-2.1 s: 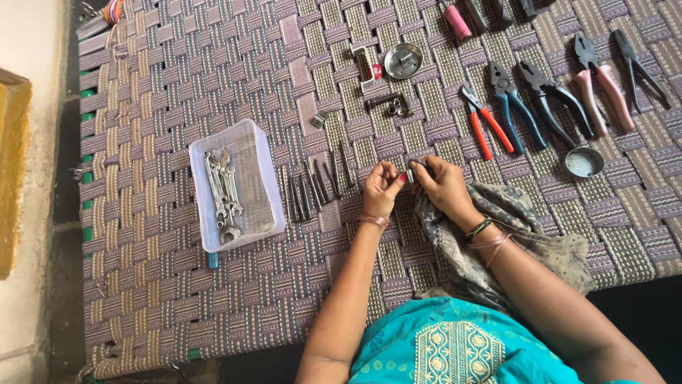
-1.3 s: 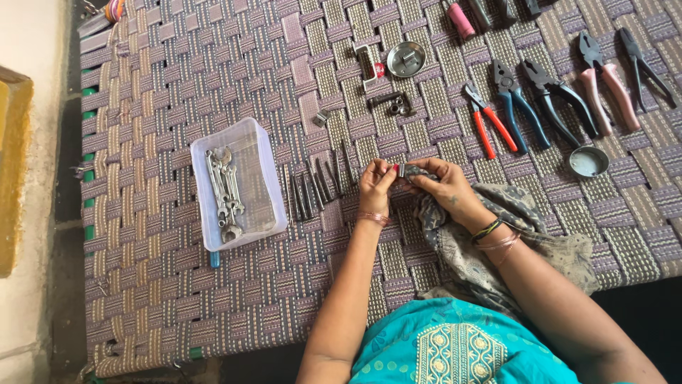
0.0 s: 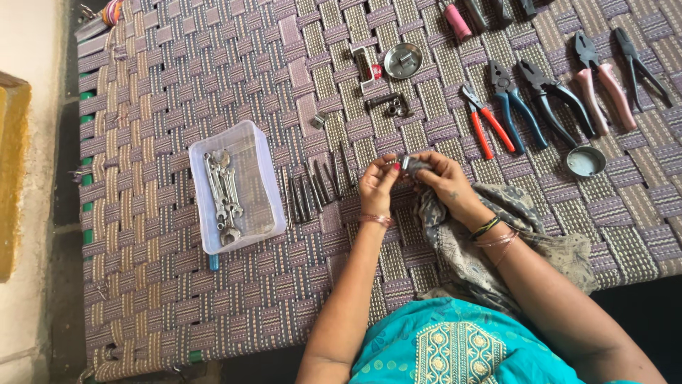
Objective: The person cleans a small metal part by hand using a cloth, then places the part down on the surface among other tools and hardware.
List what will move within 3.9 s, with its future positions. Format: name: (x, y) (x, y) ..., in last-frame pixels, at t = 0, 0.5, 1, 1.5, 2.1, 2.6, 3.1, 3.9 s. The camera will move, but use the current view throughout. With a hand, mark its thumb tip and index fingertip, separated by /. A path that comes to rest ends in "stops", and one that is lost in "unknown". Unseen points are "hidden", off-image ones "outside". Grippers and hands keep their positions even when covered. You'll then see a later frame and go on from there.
left hand: (397, 168)/(394, 157) (401, 172)/(397, 155) (397, 169)/(393, 157) (404, 172)/(395, 165) (408, 176)/(403, 161) (410, 173)/(403, 164) (402, 169)/(404, 163) (399, 167)/(404, 162)

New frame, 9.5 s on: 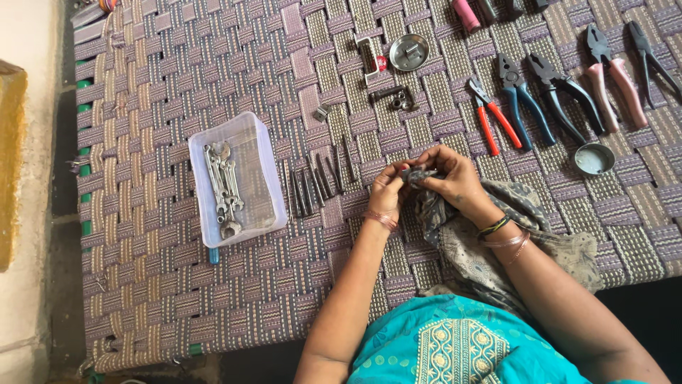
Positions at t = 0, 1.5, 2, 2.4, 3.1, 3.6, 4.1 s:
right hand: (418, 180)/(422, 165) (425, 171)/(423, 160) (446, 151)/(439, 150) (416, 170)/(412, 152) (415, 177)/(419, 168) (415, 175)/(427, 161) (418, 170)/(435, 154)

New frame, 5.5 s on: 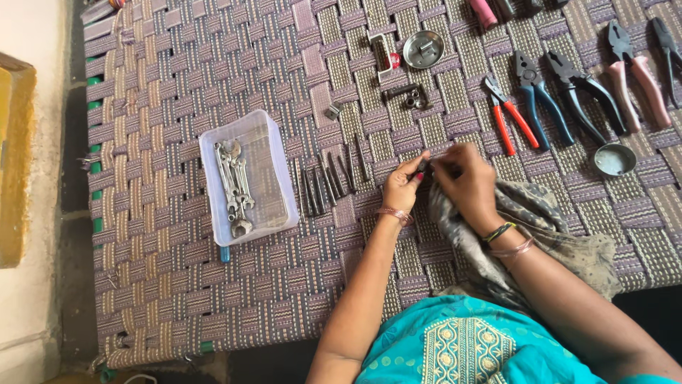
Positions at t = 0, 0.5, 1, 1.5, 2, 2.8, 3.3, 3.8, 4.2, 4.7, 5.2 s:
right hand: (435, 165)/(451, 153) (431, 164)/(437, 157) (433, 160)/(438, 156) (431, 163)/(437, 157) (427, 167)/(436, 161) (427, 165)/(436, 157) (435, 162)/(437, 157) (430, 161)/(430, 154) (419, 175)/(421, 168) (441, 157)/(444, 151) (415, 181)/(422, 150)

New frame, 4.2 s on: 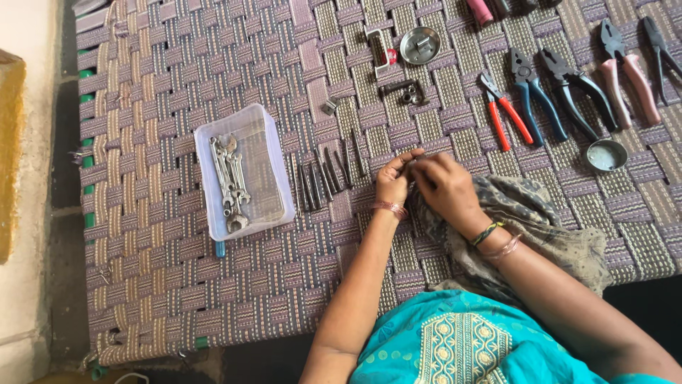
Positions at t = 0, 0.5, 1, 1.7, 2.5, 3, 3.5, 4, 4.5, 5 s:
left hand: (414, 168)/(418, 152) (414, 171)/(417, 153) (414, 166)/(412, 149) (412, 160)/(416, 154) (418, 166)/(420, 153) (435, 173)/(434, 163) (415, 165)/(412, 158) (434, 173)/(429, 162) (436, 180)/(427, 156) (424, 183)/(424, 157)
right hand: (415, 172)/(418, 165) (437, 154)/(440, 148) (411, 177)/(419, 147) (450, 146)/(449, 146) (436, 165)/(433, 149) (442, 158)/(438, 151) (432, 169)/(423, 156) (444, 152)/(438, 156) (437, 165)/(426, 170) (426, 170)/(418, 167)

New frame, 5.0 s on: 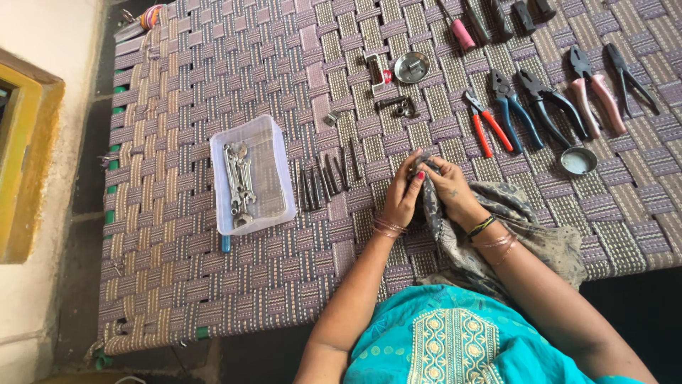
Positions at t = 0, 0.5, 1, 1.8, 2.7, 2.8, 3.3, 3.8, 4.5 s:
left hand: (419, 173)/(419, 151) (417, 169)/(422, 152) (402, 149)/(397, 143) (417, 162)/(414, 145) (414, 155)/(409, 152) (410, 154)/(407, 152) (414, 157)/(411, 153) (427, 165)/(423, 151) (419, 163)/(419, 149)
right hand: (422, 165)/(414, 163) (421, 165)/(414, 167) (427, 155)/(420, 157) (431, 157)/(422, 150) (432, 155)/(424, 151) (429, 155)/(420, 151) (422, 157)/(420, 152) (437, 146)/(431, 162) (425, 157)/(421, 162)

